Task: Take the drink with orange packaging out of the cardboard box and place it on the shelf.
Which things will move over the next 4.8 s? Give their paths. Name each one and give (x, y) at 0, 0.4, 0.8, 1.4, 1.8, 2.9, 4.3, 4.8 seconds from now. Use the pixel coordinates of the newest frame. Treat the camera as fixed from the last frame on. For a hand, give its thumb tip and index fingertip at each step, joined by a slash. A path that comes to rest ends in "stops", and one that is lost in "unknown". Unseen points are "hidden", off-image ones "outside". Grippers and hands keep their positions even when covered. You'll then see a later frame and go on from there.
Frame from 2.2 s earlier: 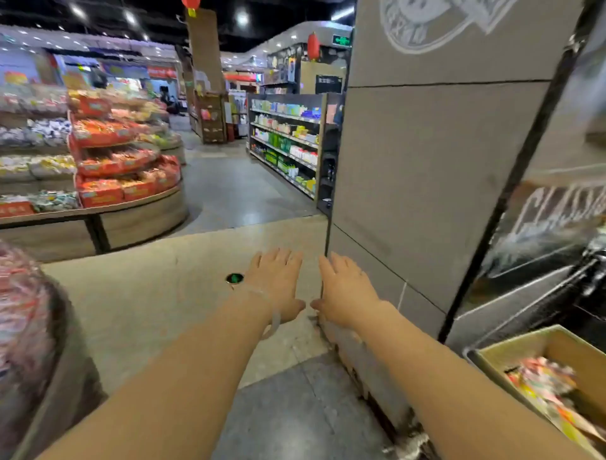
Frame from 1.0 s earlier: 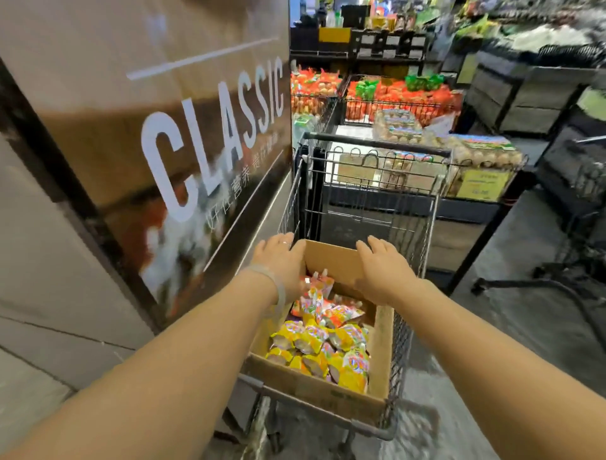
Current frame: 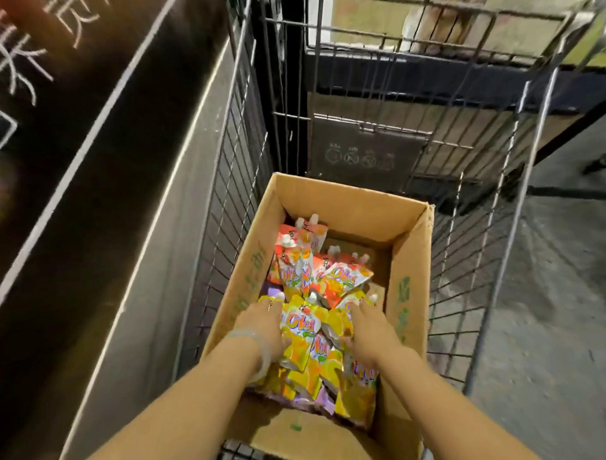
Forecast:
orange drink pouch: (295, 270) (295, 270) (295, 266) (303, 264) (308, 250) hidden hidden hidden
orange drink pouch: (341, 280) (341, 280) (345, 273) (336, 258) (356, 249) hidden hidden hidden
left hand: (292, 333)/(280, 295) (301, 304)/(284, 284) (305, 281)/(285, 273) (312, 278)/(295, 262) (306, 272)/(300, 247) unknown
right hand: (339, 331)/(351, 303) (331, 308)/(351, 287) (320, 274)/(349, 281) (317, 286)/(323, 267) (336, 278)/(339, 253) unknown

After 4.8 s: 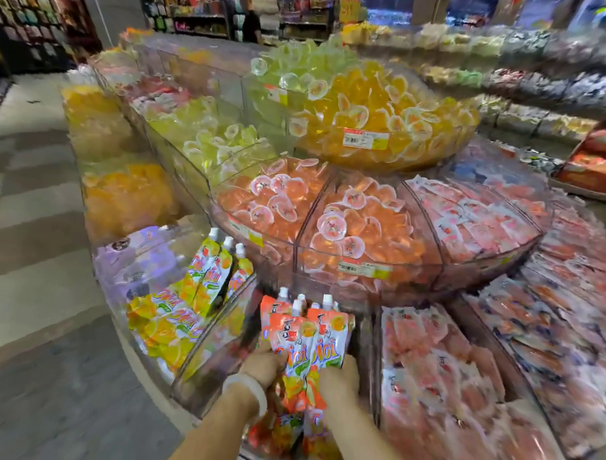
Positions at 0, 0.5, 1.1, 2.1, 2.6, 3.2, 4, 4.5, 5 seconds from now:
orange drink pouch: (292, 351) (296, 354) (295, 351) (291, 360) (318, 421) hidden hidden hidden hidden
orange drink pouch: (349, 348) (334, 359) (335, 361) (327, 363) (359, 423) hidden hidden hidden hidden
left hand: (285, 354)/(287, 353) (290, 361)/(292, 361) (291, 366)/(287, 356) (288, 390)/(281, 326) outside/(533, 428) unknown

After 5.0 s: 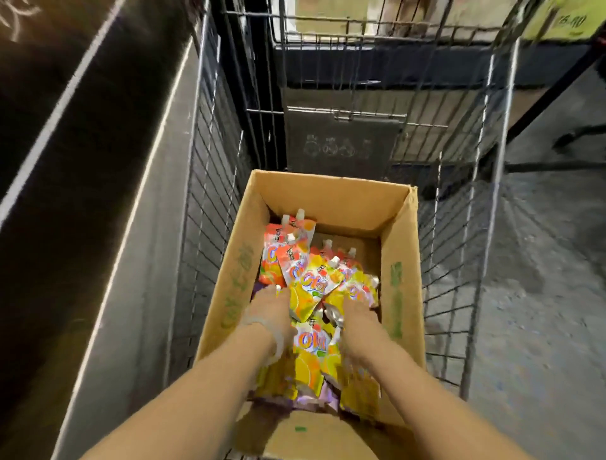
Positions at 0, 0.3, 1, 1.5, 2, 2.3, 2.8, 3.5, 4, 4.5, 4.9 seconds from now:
orange drink pouch: (294, 266) (294, 266) (294, 266) (294, 266) (296, 262) (306, 253) (286, 197) outside hidden hidden hidden
orange drink pouch: (348, 267) (348, 267) (348, 267) (348, 267) (341, 275) (340, 269) (335, 196) (246, 430) hidden hidden hidden
yellow drink pouch: (314, 286) (314, 286) (333, 350) (339, 368) (339, 368) (339, 368) (339, 368) (339, 368) hidden hidden hidden
left hand: (297, 328)/(286, 285) (311, 313)/(301, 272) (305, 388)/(292, 350) (310, 288)/(294, 272) (301, 271)/(297, 275) (306, 263)/(300, 264) (295, 192)/(291, 196) outside unknown
right hand: (346, 332)/(345, 299) (318, 311)/(342, 278) (310, 411)/(312, 402) (335, 294)/(342, 287) (326, 285)/(337, 283) (329, 285)/(336, 275) (319, 214)/(329, 195) (266, 432)/(228, 358) unknown

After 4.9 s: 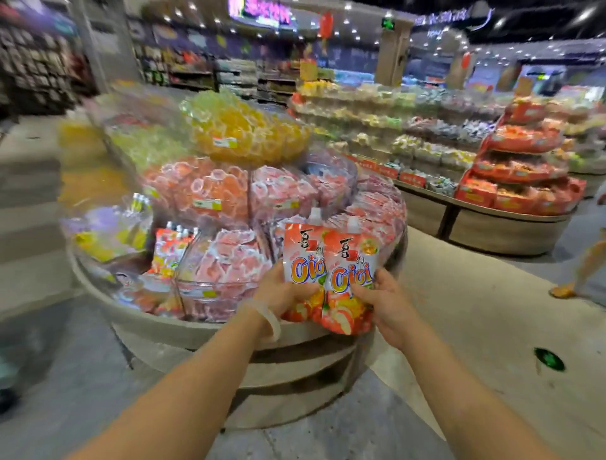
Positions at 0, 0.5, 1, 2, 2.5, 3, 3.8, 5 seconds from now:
orange drink pouch: (304, 269) (171, 221) (125, 210) (154, 253) (153, 249) (151, 240) (151, 240) hidden
orange drink pouch: (349, 280) (208, 222) (156, 217) (169, 264) (166, 272) (165, 266) (158, 225) hidden
left hand: (319, 286)/(311, 265) (187, 235)/(182, 224) (136, 225)/(132, 218) (156, 262)/(156, 263) (154, 261)/(148, 259) (155, 267)/(159, 259) (213, 227)/(227, 204) unknown
right hand: (347, 287)/(350, 269) (210, 231)/(210, 215) (159, 224)/(161, 215) (167, 270)/(178, 269) (165, 273)/(180, 277) (166, 275)/(180, 276) (219, 230)/(235, 214) unknown

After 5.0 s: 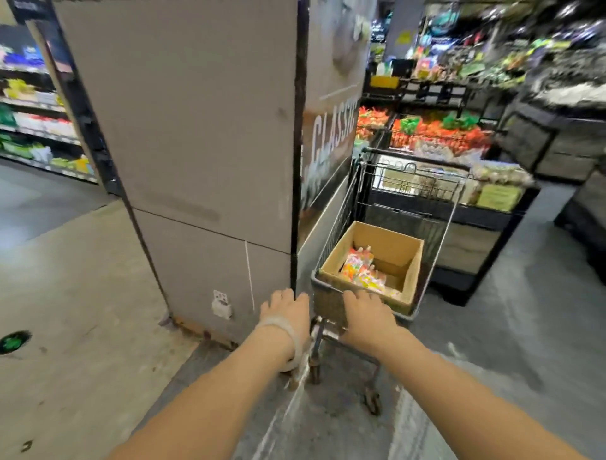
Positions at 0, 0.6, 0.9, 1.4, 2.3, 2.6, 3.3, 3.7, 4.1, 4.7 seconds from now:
orange drink pouch: hidden (367, 276) (367, 276) (367, 276) (370, 271) (376, 254) (378, 218) (342, 232) (265, 322) hidden
orange drink pouch: hidden (379, 280) (379, 280) (379, 280) (382, 276) (392, 258) (398, 219) (359, 224) (284, 288) hidden
left hand: (305, 333)/(300, 302) (361, 258)/(359, 243) (368, 242)/(364, 234) (369, 260)/(358, 259) (372, 275)/(368, 272) (377, 260)/(376, 255) (382, 216)/(376, 217) (336, 229)/(333, 229) (253, 308)/(245, 323) unknown
right hand: (342, 329)/(346, 298) (395, 262)/(398, 251) (401, 247)/(405, 241) (383, 269)/(385, 270) (377, 282)/(375, 279) (387, 261)/(388, 259) (395, 215)/(391, 213) (355, 230)/(348, 222) (277, 300)/(267, 291) unknown

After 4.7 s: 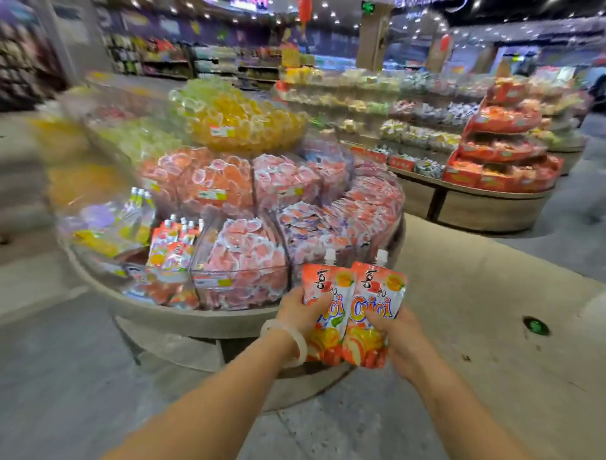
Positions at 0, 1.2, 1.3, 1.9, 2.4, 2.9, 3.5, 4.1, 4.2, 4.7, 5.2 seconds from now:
orange drink pouch: (326, 311) (144, 231) (149, 238) (151, 243) (150, 238) (143, 227) hidden hidden hidden hidden hidden
orange drink pouch: (373, 313) (180, 240) (183, 250) (172, 248) (178, 256) (163, 226) hidden hidden hidden hidden hidden
left hand: (332, 293)/(328, 296) (152, 230)/(151, 230) (155, 240)/(156, 241) (162, 254)/(151, 249) (155, 263)/(158, 234) (191, 228)/(200, 212) (359, 370)/(394, 342) outside unknown
right hand: (362, 314)/(360, 296) (175, 239)/(188, 233) (182, 250)/(200, 244) (184, 246)/(204, 232) (183, 268)/(204, 248) (193, 219)/(199, 209) (399, 422)/(442, 392) unknown

